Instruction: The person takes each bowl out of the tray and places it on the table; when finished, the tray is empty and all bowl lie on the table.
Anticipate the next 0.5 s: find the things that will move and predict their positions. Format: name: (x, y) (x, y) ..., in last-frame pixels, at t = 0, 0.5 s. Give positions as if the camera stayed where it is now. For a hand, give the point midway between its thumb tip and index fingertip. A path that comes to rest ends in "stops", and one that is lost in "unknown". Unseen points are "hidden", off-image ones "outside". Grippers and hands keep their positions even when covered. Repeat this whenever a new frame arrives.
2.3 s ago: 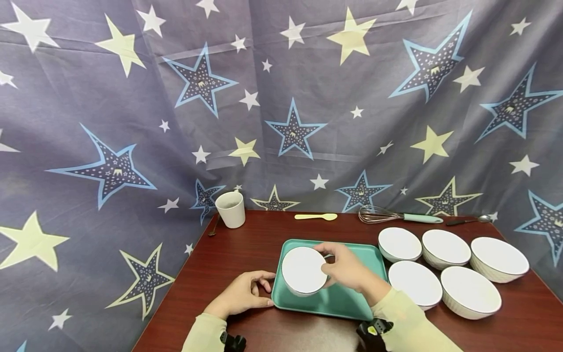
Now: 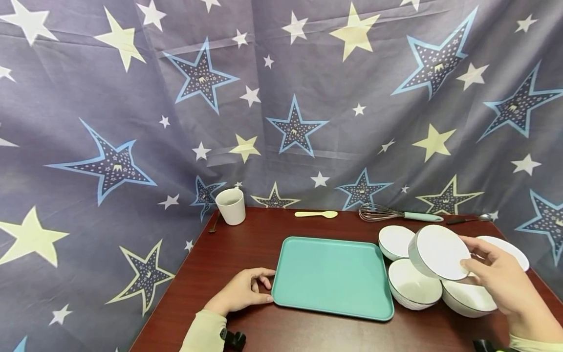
small white bowl: (440, 253) (472, 258)
right hand: (448, 248) (481, 258)

